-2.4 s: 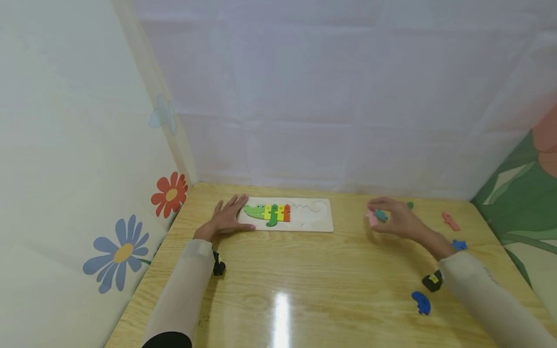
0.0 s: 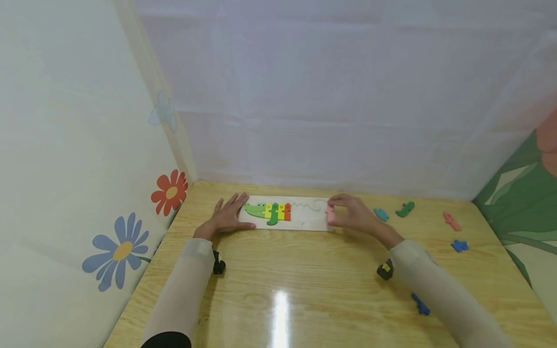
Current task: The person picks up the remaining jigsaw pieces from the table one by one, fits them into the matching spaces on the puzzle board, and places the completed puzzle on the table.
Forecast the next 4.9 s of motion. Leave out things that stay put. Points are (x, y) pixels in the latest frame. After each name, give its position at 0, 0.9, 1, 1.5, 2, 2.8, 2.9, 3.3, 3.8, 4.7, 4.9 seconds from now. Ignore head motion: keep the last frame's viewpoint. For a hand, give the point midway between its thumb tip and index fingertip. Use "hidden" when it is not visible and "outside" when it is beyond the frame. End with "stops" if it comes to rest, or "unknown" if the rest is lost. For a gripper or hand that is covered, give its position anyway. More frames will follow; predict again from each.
light pink puzzle piece: (331, 215) (318, 214) (316, 214) (310, 212) (303, 212) (297, 212) stops
right hand: (319, 213) (306, 213) (304, 213) (298, 213) (292, 212) (286, 212) stops

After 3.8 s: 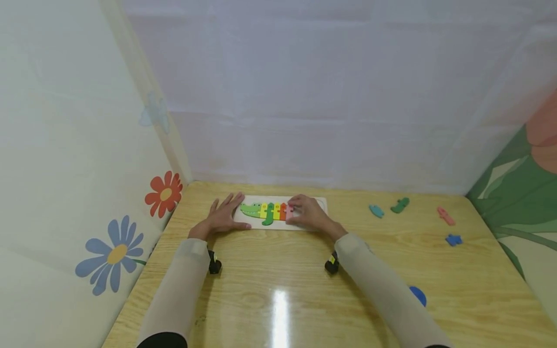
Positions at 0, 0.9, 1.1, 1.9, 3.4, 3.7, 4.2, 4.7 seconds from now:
right hand: (277, 213) (277, 212) (278, 211) (278, 211) (286, 208) (291, 209) (298, 212) (305, 213)

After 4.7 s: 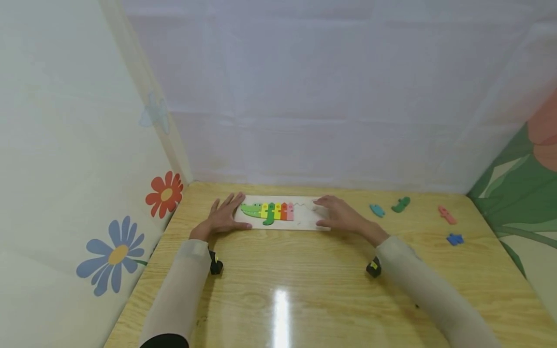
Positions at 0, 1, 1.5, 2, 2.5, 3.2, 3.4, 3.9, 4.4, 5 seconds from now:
right hand: (306, 212) (327, 214) (342, 210) (355, 207) (370, 206) (386, 207) (390, 206) (401, 206) (411, 207) (419, 210)

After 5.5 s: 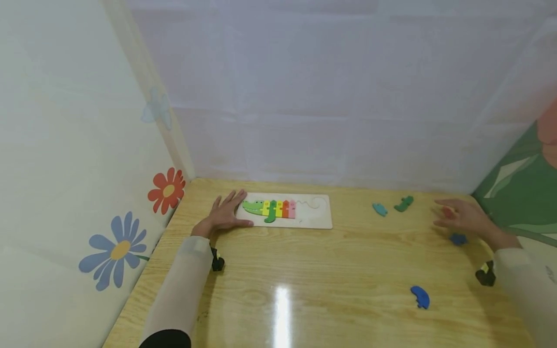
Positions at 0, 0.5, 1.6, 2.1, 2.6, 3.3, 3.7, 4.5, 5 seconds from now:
coral pink puzzle piece: (449, 213) (447, 214) (439, 215) (438, 217) (435, 218) (432, 220) (432, 220) (428, 217) (418, 214)
right hand: (426, 212) (426, 215) (424, 215) (425, 217) (423, 218) (420, 219) (420, 220) (414, 215) (406, 211)

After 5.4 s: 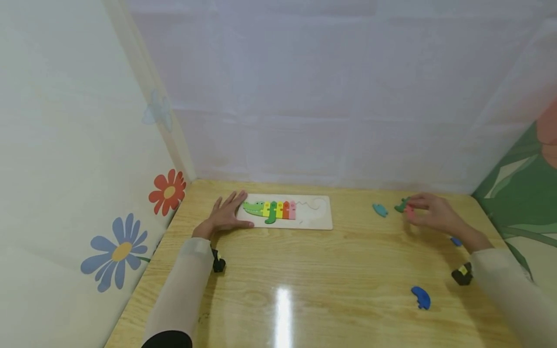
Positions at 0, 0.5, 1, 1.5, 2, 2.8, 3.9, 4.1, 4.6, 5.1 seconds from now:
coral pink puzzle piece: (410, 213) (401, 212) (393, 214) (384, 215) (372, 215) (356, 215) (336, 210) (333, 210) (325, 211) (319, 211)
right hand: (398, 210) (390, 212) (381, 213) (370, 212) (360, 211) (343, 213) (325, 209) (322, 209) (313, 211) (306, 211)

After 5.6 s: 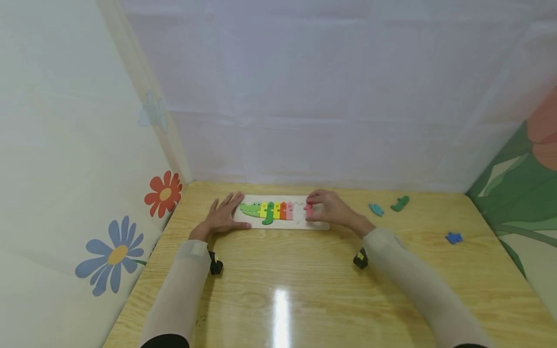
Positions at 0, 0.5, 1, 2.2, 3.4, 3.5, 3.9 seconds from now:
coral pink puzzle piece: (310, 211) (304, 211) (300, 211) (296, 211) stops
right hand: (297, 211) (292, 212) (288, 211) (282, 213) (282, 213) (282, 213) (288, 212)

